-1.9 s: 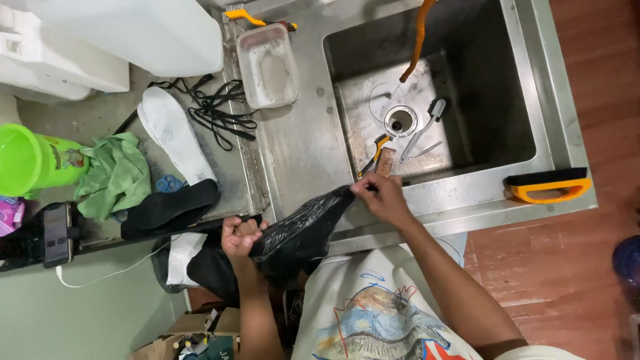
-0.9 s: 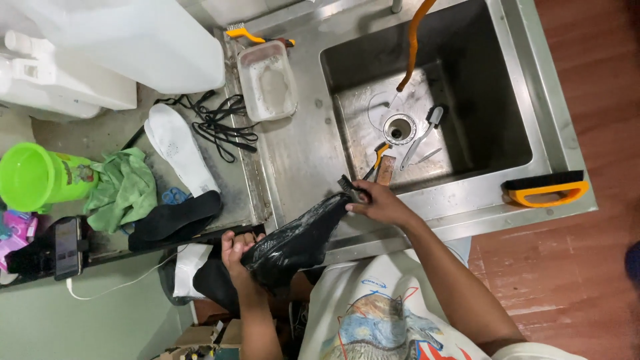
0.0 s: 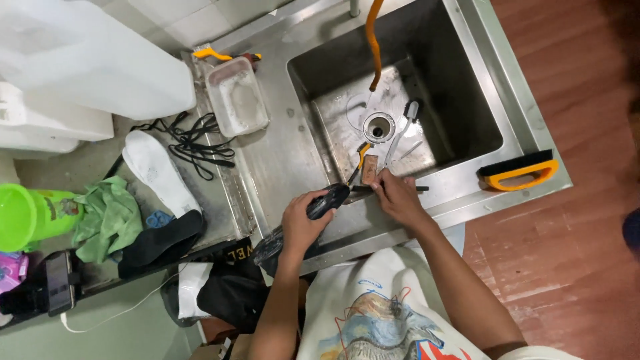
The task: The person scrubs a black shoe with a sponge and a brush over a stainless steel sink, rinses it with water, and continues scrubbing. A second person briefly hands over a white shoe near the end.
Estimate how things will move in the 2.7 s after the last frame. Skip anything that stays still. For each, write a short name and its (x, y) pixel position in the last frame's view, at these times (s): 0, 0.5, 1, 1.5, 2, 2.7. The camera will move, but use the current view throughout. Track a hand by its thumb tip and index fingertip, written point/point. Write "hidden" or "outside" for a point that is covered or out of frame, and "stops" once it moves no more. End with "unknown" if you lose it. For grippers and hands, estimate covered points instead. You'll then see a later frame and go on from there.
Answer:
thin black brush: (388, 189) (371, 181) (358, 193) (370, 195) (380, 185) (376, 191)
right hand: (373, 186)/(377, 185) (341, 189)/(346, 187) (335, 202)/(338, 197) (340, 200)/(344, 197) (355, 183)/(358, 182) (346, 190)/(350, 191)

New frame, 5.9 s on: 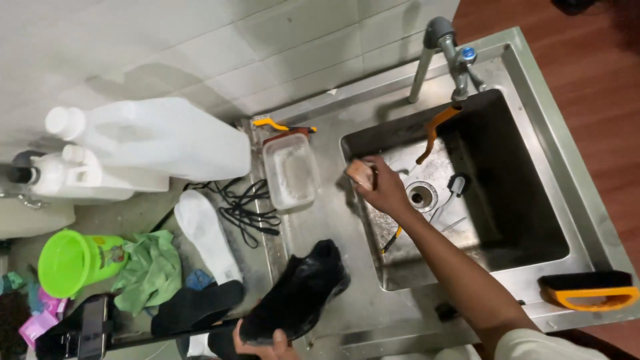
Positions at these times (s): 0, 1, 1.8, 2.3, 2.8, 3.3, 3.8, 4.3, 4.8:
black shoe: (297, 294) (314, 276) (303, 263) (312, 270) (313, 264) (316, 269) (319, 270) (314, 268) (307, 266)
wooden block scrub brush: (361, 174) (377, 245) (345, 276) (361, 266) (365, 261) (353, 292) (355, 298) (351, 301) (361, 265)
left hand: (276, 326)/(243, 324) (303, 309)/(281, 308) (292, 298)/(274, 303) (299, 293)/(275, 312) (304, 290)/(261, 309) (308, 292)/(275, 305) (312, 294)/(277, 307) (304, 295)/(275, 305) (312, 289)/(261, 297)
right hand: (357, 185)/(363, 160) (378, 250)/(383, 229) (345, 281)/(352, 255) (354, 270)/(361, 244) (356, 268)/(363, 243) (348, 294)/(354, 265) (349, 304)/(353, 271) (346, 303)/(351, 272) (355, 268)/(361, 245)

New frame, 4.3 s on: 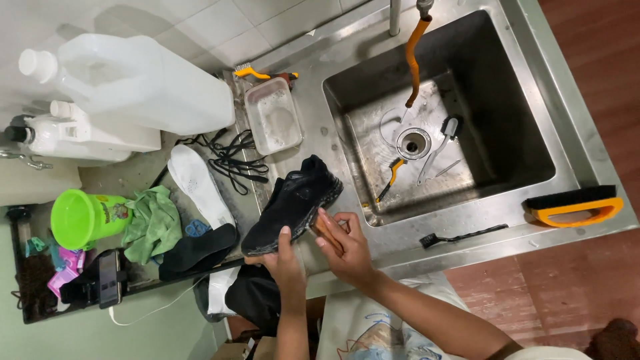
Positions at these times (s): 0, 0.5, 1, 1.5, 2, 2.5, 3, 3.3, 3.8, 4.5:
black shoe: (293, 205) (289, 208) (288, 202) (288, 206) (288, 206) (288, 208) (286, 213) (291, 212) (288, 213) (283, 214)
wooden block scrub brush: (328, 232) (341, 204) (325, 218) (313, 232) (345, 185) (347, 189) (340, 194) (337, 206) (339, 180) (337, 198)
left hand: (284, 228)/(259, 240) (294, 227)/(248, 238) (281, 226)/(249, 234) (274, 231)/(248, 236) (269, 235)/(239, 244) (268, 234)/(245, 238) (273, 238)/(263, 233) (281, 238)/(257, 247) (278, 240)/(256, 246) (270, 237)/(257, 233)
right hand: (323, 235)/(327, 205) (335, 207)/(339, 184) (320, 219)/(322, 193) (309, 234)/(311, 205) (340, 190)/(342, 172) (339, 196)/(344, 174) (330, 200)/(339, 176) (327, 215)/(330, 190) (333, 187)/(332, 168) (332, 197)/(333, 175)

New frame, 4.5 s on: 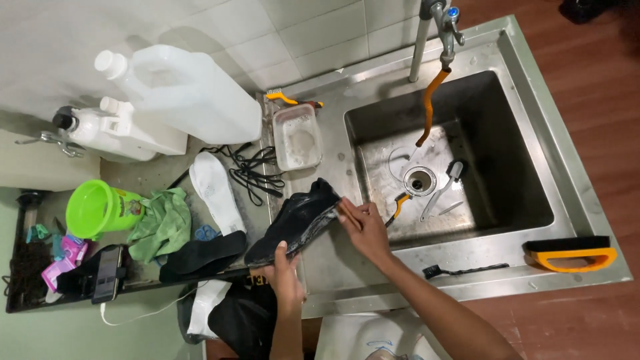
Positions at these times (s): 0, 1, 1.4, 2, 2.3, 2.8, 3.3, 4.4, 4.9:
black shoe: (296, 222) (326, 200) (338, 197) (359, 210) (357, 218) (331, 230) (296, 237) (283, 237) (280, 240)
wooden block scrub brush: (348, 214) (401, 242) (400, 255) (410, 266) (382, 268) (371, 245) (333, 244) (298, 268) (307, 248)
left hand: (282, 241)/(269, 238) (319, 191)/(332, 187) (351, 190)/(314, 199) (347, 201)/(365, 199) (335, 218)/(358, 209) (304, 228)/(339, 217) (301, 266)/(290, 246) (264, 272)/(287, 251) (254, 275)/(272, 254)
right hand: (344, 213)/(347, 192) (398, 257)/(410, 222) (393, 270)/(401, 240) (403, 283)/(412, 241) (379, 283)/(387, 246) (365, 260)/(367, 228) (329, 250)/(329, 222) (297, 273)/(299, 246) (304, 247)/(306, 221)

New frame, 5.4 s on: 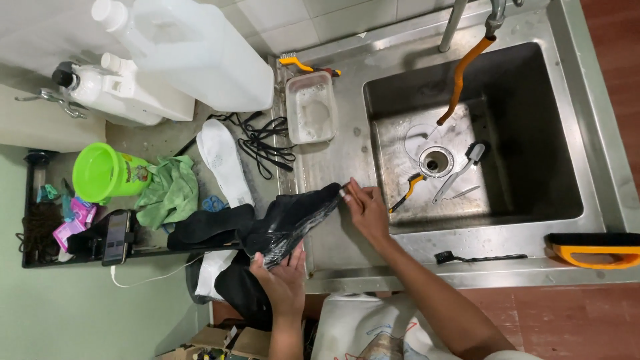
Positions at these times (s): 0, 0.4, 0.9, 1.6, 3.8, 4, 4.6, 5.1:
black shoe: (290, 222) (286, 223) (294, 223) (299, 222) (300, 202) (300, 207) (334, 181) (323, 184)
wooden block scrub brush: (352, 196) (347, 207) (340, 222) (324, 247) hidden (411, 228) (435, 207) (325, 210)
left hand: (258, 257)/(275, 236) (254, 256)/(272, 234) (268, 264)/(285, 243) (280, 255)/(304, 240) (228, 224)/(224, 216) (294, 234)/(276, 219) (359, 198)/(300, 186) (343, 217)/(299, 201)
right hand: (345, 199)/(349, 180) (344, 206)/(346, 185) (336, 223)/(343, 199) (316, 252)/(317, 224) (221, 206)/(233, 198) (381, 166)/(382, 139) (425, 217)/(418, 187) (327, 226)/(320, 208)

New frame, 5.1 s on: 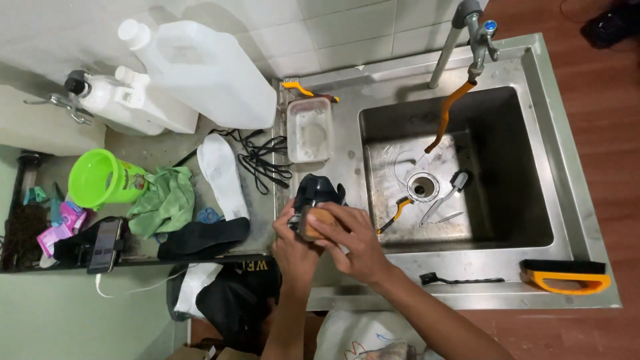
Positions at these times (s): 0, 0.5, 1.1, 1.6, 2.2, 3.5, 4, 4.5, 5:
black shoe: (315, 200) (300, 202) (292, 226) (293, 232) (292, 231) (299, 228) stops
wooden block scrub brush: (317, 223) (332, 222) (323, 244) (315, 251) (333, 234) (355, 224) (331, 243) (323, 257) (318, 260)
left hand: (332, 232)/(291, 215) (314, 236)/(272, 208) (286, 250)/(254, 251) (273, 255)/(253, 263) (275, 257)/(257, 263) (282, 253)/(258, 255) (292, 260)/(266, 263) (290, 260)/(267, 262) (287, 263)/(268, 263)
right hand: (317, 239)/(312, 222) (327, 234)/(328, 215) (314, 251)/(323, 230) (304, 257)/(310, 237) (321, 241)/(331, 221) (346, 225)/(358, 208) (318, 246)/(328, 224) (310, 261)/(315, 239) (308, 267)/(311, 242)

